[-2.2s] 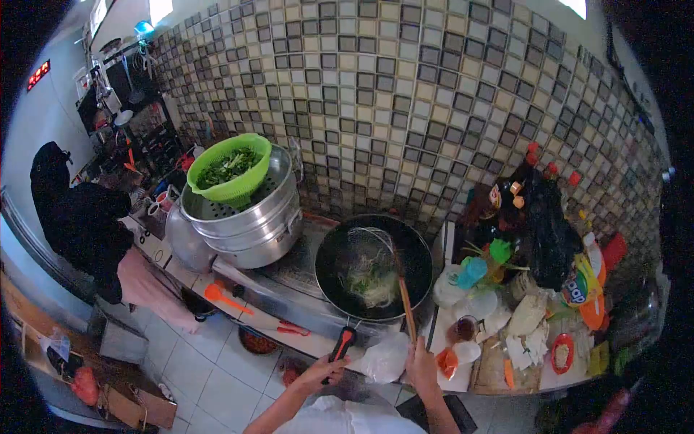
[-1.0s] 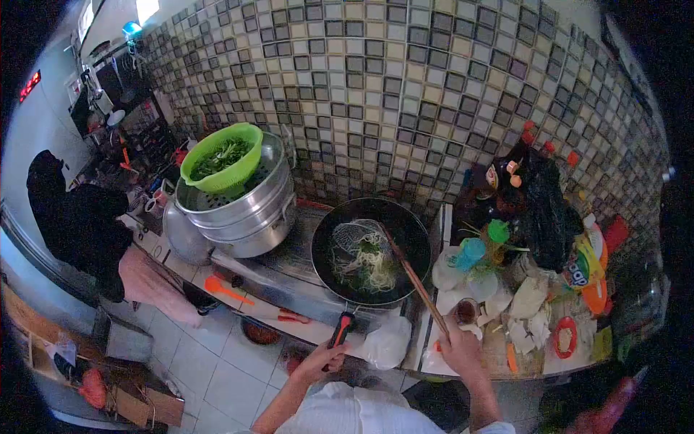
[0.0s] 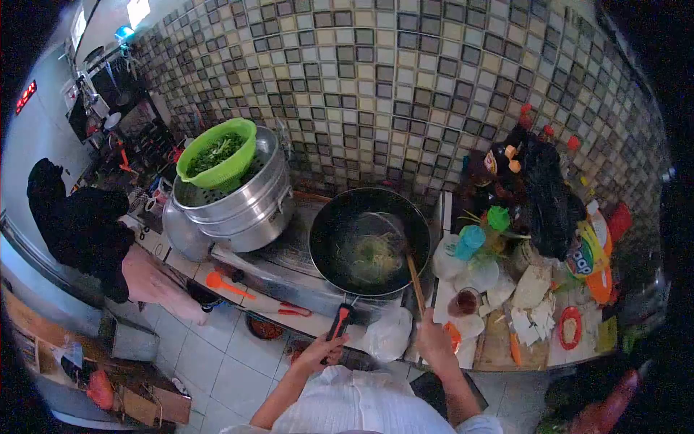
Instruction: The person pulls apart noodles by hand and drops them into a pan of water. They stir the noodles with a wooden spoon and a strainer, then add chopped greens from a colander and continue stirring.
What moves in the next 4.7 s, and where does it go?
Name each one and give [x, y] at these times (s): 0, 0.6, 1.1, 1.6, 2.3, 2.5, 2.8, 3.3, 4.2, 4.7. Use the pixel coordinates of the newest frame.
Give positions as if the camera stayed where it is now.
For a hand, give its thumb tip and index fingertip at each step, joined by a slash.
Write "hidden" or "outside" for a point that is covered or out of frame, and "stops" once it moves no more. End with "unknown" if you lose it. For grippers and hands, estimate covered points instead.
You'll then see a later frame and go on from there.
wire skimmer with wooden handle: [408, 252] [402, 225] [381, 238] [381, 240] [382, 239] [384, 227] [392, 225] [403, 250] [392, 254] [384, 249]
right hand: [420, 327]/[431, 312] [432, 303]/[437, 294] [413, 314]/[422, 304] [406, 307]/[413, 300] [412, 306]/[421, 301] [417, 309]/[428, 301] [423, 309]/[430, 302] [418, 297]/[421, 296] [410, 316]/[418, 311] [402, 311]/[410, 308]

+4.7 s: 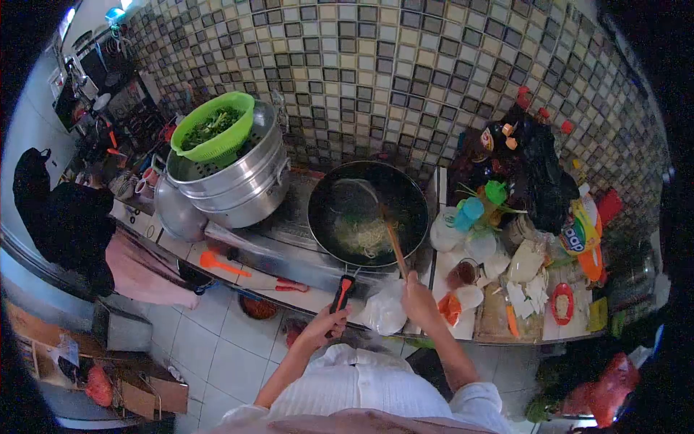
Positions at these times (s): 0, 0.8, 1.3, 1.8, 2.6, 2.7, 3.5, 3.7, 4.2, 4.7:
wire skimmer with wooden handle: [386, 219] [402, 187] [408, 227] [413, 216] [397, 212] [396, 218] [397, 216] [416, 206] [377, 226] [426, 207]
right hand: [406, 281]/[413, 278] [430, 264]/[439, 260] [438, 287]/[439, 291] [436, 286]/[440, 282] [413, 283]/[420, 273] [414, 281]/[422, 272] [423, 284]/[430, 274] [424, 272]/[432, 262] [415, 300]/[419, 293] [438, 272]/[445, 263]

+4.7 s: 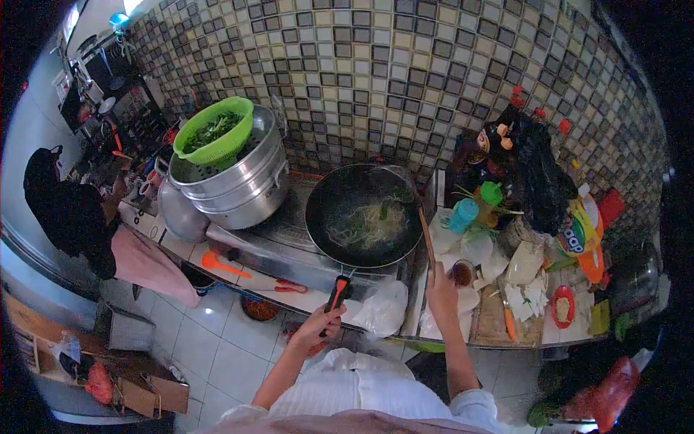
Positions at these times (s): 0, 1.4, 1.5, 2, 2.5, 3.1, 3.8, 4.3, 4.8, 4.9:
wire skimmer with wooden handle: [420, 208] [414, 216] [409, 225] [389, 236] [378, 215] [405, 189] [373, 219] [391, 214] [368, 219] [384, 212]
right hand: [432, 273]/[440, 264] [422, 282]/[432, 275] [416, 290]/[425, 282] [421, 313]/[426, 305] [404, 285]/[412, 277] [429, 266]/[440, 257] [395, 306]/[402, 295] [405, 285]/[410, 277] [401, 293]/[405, 287] [403, 290]/[408, 283]

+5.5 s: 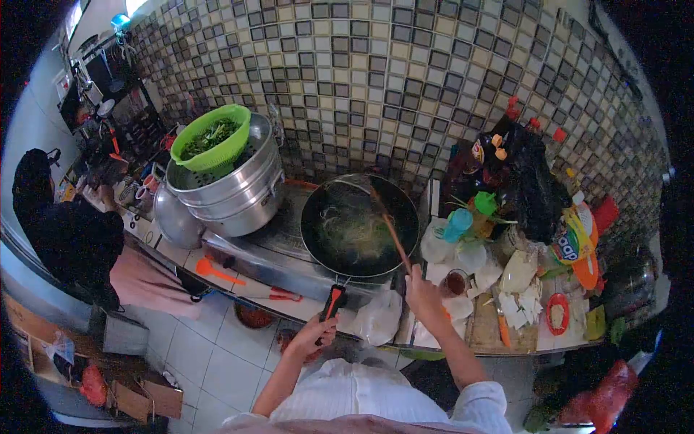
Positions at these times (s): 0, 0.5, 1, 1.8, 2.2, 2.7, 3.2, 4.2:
wire skimmer with wooden handle: [383, 213] [375, 227] [399, 225] [377, 241] [366, 235] [394, 215] [378, 237] [398, 226]
right hand: [410, 281]/[415, 271] [402, 289]/[409, 281] [414, 286]/[422, 281] [393, 318]/[404, 305] [386, 304]/[395, 301] [402, 286]/[414, 283] [405, 310]/[414, 311] [402, 295]/[413, 295]

